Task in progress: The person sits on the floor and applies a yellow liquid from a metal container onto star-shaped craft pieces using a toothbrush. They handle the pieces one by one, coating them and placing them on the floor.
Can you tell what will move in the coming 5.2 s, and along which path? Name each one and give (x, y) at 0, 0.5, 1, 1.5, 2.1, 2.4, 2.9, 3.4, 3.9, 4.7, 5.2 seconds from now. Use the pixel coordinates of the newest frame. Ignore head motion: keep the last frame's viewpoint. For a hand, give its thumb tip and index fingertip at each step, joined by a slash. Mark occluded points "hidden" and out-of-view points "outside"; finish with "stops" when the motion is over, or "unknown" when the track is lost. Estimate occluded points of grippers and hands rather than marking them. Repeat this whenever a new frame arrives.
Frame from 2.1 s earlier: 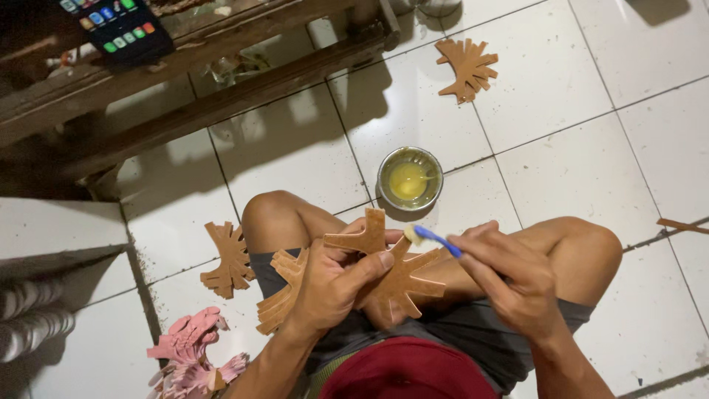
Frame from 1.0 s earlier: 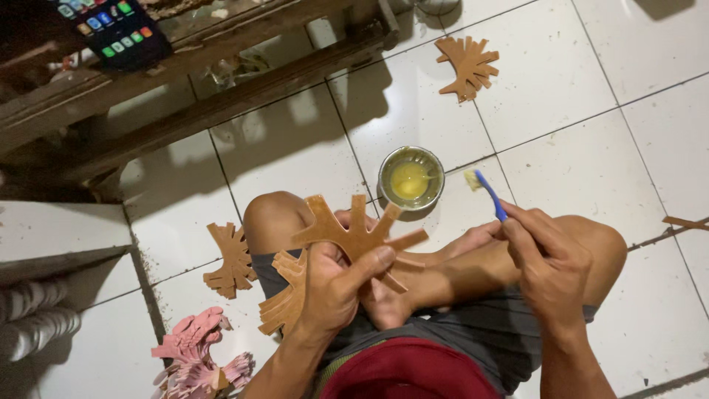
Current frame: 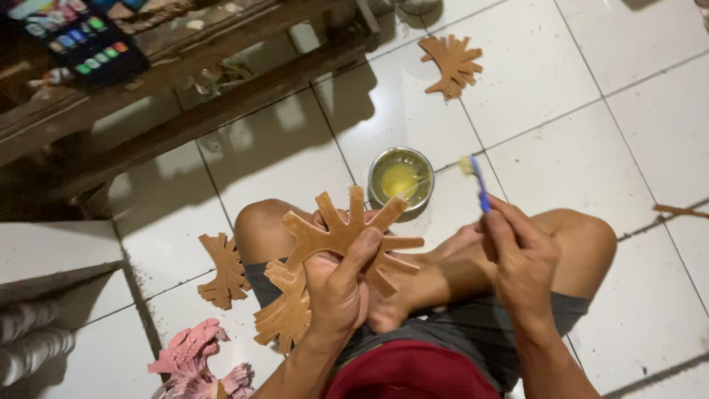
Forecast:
blue toothbrush: (483, 196) (441, 234) (481, 208) (481, 201) (454, 213) (449, 226) (439, 200) (439, 188) (443, 223) (434, 235) (452, 231)
brown star-shaped craft piece: (350, 237) (350, 227) (344, 229) (339, 231) (353, 219) (354, 218) (331, 210) (302, 221) (347, 210) (333, 204) (338, 203)
left hand: (371, 234)/(367, 210) (370, 213)/(363, 197) (366, 221)/(358, 195) (358, 222)/(361, 202) (374, 230)/(377, 200) (371, 230)/(378, 218) (352, 218)/(359, 209) (329, 226)/(332, 218) (373, 215)/(392, 204) (363, 207)/(386, 196) (366, 205)/(387, 195)
right hand: (488, 217)/(481, 196) (455, 247)/(450, 223) (486, 228)/(484, 202) (477, 220)/(472, 203) (455, 236)/(441, 213) (460, 242)/(453, 218) (452, 219)/(445, 202) (458, 200)/(448, 188) (458, 242)/(453, 221) (449, 251)/(441, 228) (463, 244)/(458, 223)

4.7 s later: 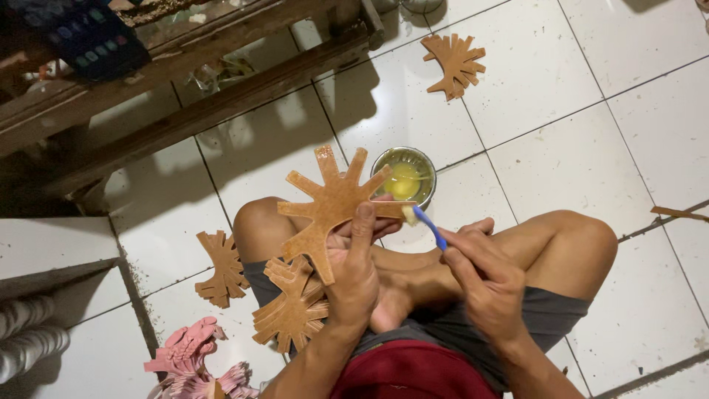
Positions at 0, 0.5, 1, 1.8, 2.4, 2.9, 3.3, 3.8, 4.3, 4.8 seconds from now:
blue toothbrush: (436, 235) (454, 231) (594, 181) (571, 184) (568, 184) (516, 179) (413, 183) (622, 162) (571, 178) (509, 185)
brown star-shaped craft piece: (338, 203) (343, 201) (379, 160) (442, 65) (447, 65) stops
left hand: (366, 205)/(388, 195) (369, 204)/(390, 194) (368, 180)/(378, 184) (420, 81)/(424, 83) (422, 86)/(422, 92) (221, 172)/(213, 163) (222, 258)/(219, 264) (239, 251)/(218, 254) (224, 256)/(197, 256) (241, 268)/(202, 253)
right hand: (452, 251)/(444, 228) (465, 244)/(460, 223) (595, 196)/(593, 183) (569, 198)/(570, 186) (570, 196)/(567, 189) (519, 188)/(516, 174) (415, 192)/(416, 185) (634, 183)/(634, 168) (578, 197)/(575, 181) (518, 204)/(512, 187)

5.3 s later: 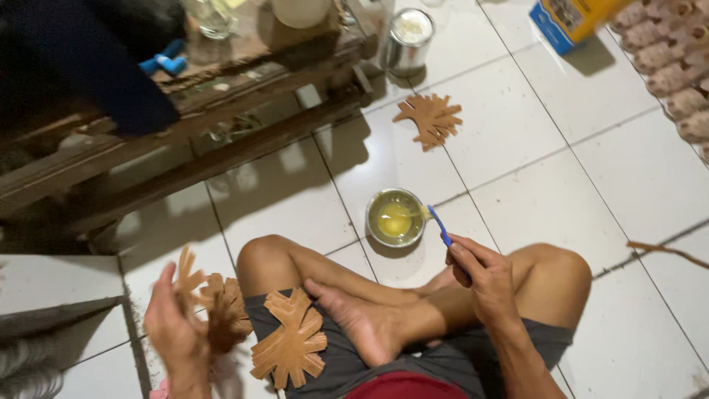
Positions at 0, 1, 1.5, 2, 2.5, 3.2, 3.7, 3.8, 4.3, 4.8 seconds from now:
blue toothbrush: (443, 232) (440, 248) (481, 229) (439, 262) (448, 265) (439, 227) (440, 266) (435, 268) (466, 232) (435, 264)
brown star-shaped craft piece: (188, 286) (379, 299) (377, 291) (380, 289) (382, 287) (379, 292) (378, 291) (378, 289) (372, 285) (372, 282)
left hand: (185, 287)/(173, 265) (385, 275)/(392, 245) (381, 279)/(387, 254) (384, 275)/(391, 253) (385, 275)/(390, 255) (383, 285)/(389, 260) (389, 291)/(395, 273) (388, 291)/(392, 270) (382, 291)/(387, 266) (378, 283)/(388, 259)
right hand: (456, 247)/(446, 237) (455, 268)/(448, 247) (488, 248)/(484, 227) (450, 274)/(444, 254) (456, 274)/(447, 255) (454, 245)/(451, 225) (456, 281)/(446, 262) (450, 279)/(441, 262) (480, 247)/(473, 233) (453, 280)/(443, 261)

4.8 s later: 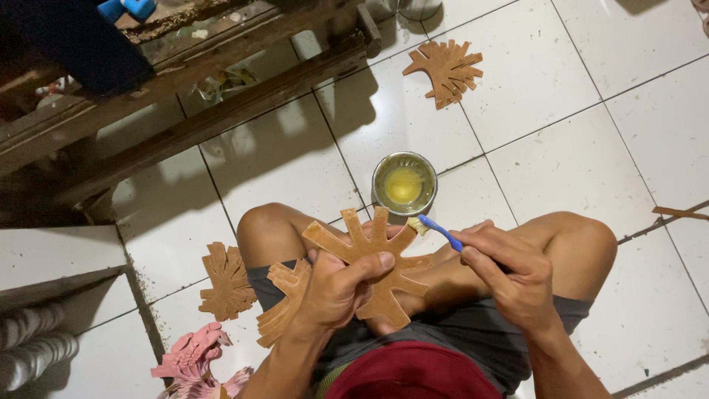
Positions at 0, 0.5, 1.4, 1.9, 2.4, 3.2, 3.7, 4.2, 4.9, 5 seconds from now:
blue toothbrush: (449, 237) (460, 242) (471, 194) (444, 222) (477, 191) (466, 227) (457, 222) (438, 228) (439, 224) (462, 198)
brown star-shaped craft piece: (378, 266) (382, 264) (329, 230) (359, 236) (350, 234) (357, 226) (365, 220) (344, 208) (350, 204) (348, 200)
left hand: (385, 258)/(396, 230) (387, 257)/(401, 229) (346, 241)/(344, 220) (381, 240)/(384, 207) (366, 239)/(363, 198) (372, 230)/(375, 201) (388, 233)/(382, 195) (380, 217)/(375, 195) (380, 215)/(377, 193) (377, 214)/(372, 197)
right hand: (468, 254)/(457, 234) (474, 250)/(465, 235) (477, 204)/(474, 196) (457, 239)/(454, 217) (489, 212)/(486, 191) (478, 244)/(470, 226) (438, 238)/(436, 233) (450, 247)/(444, 228) (456, 240)/(449, 220) (474, 219)/(468, 202)

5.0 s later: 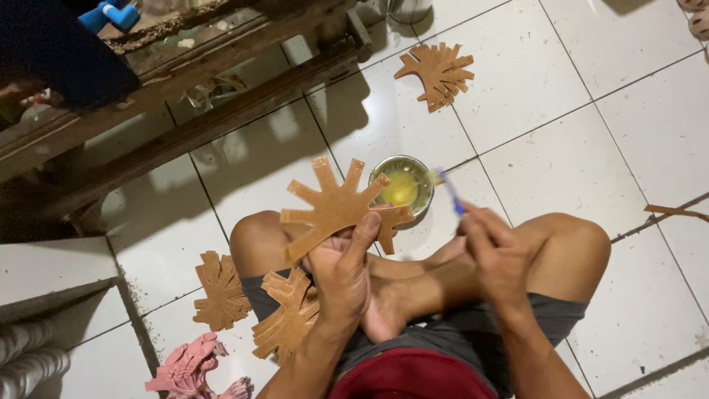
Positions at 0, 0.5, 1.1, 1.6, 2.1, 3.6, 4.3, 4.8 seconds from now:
blue toothbrush: (455, 201) (589, 187) (560, 187) (553, 189) (550, 189) (586, 162) (481, 202) (443, 216)
brown star-shaped craft piece: (340, 208) (385, 128) (424, 74) stops
brown star-shaped craft piece: (289, 316) (289, 316) hidden hidden hidden (285, 315) (377, 268) (386, 293)
left hand: (371, 220)/(365, 203) (372, 146)/(371, 146) (401, 98)/(408, 105) (399, 100)/(403, 106) (399, 102)/(403, 110) (309, 325)/(283, 305) (368, 227)/(376, 212) (387, 249)/(394, 218)
right hand: (468, 221)/(461, 205) (588, 201)/(588, 188) (561, 201)/(558, 195) (555, 201)/(551, 195) (552, 199)/(551, 193) (596, 178)/(593, 170) (490, 224)/(490, 195) (459, 237)/(451, 212)

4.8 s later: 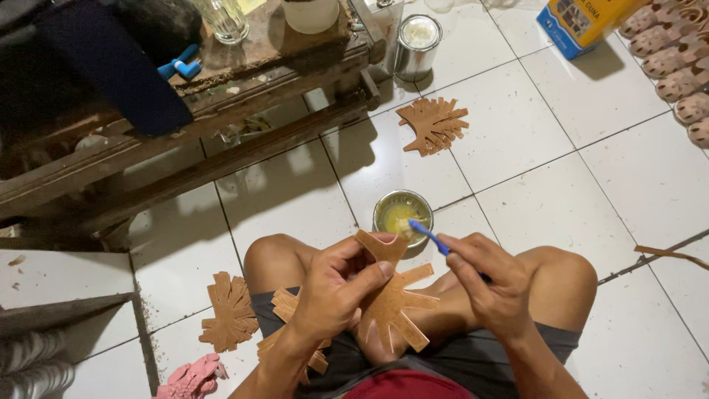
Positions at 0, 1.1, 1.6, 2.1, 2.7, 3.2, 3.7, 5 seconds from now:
blue toothbrush: (438, 242) (454, 255) (447, 249) (455, 260) (500, 225) (454, 264) (467, 225) (449, 234)
brown star-shaped craft piece: (384, 288) (388, 275) (390, 281) (376, 267) (356, 261) (361, 262) (361, 260) (361, 240)
left hand: (387, 268)/(394, 242) (384, 269)/(395, 249) (388, 273)/(399, 253) (390, 273)/(398, 253) (380, 266)/(373, 243) (385, 258)/(371, 235) (380, 256)/(366, 236) (385, 244)/(389, 230)
right hand: (452, 262)/(444, 238) (468, 271)/(463, 250) (466, 261)/(459, 238) (468, 274)/(462, 253) (508, 243)/(505, 226) (465, 274)/(457, 255) (479, 245)/(474, 228) (446, 260)/(440, 240)

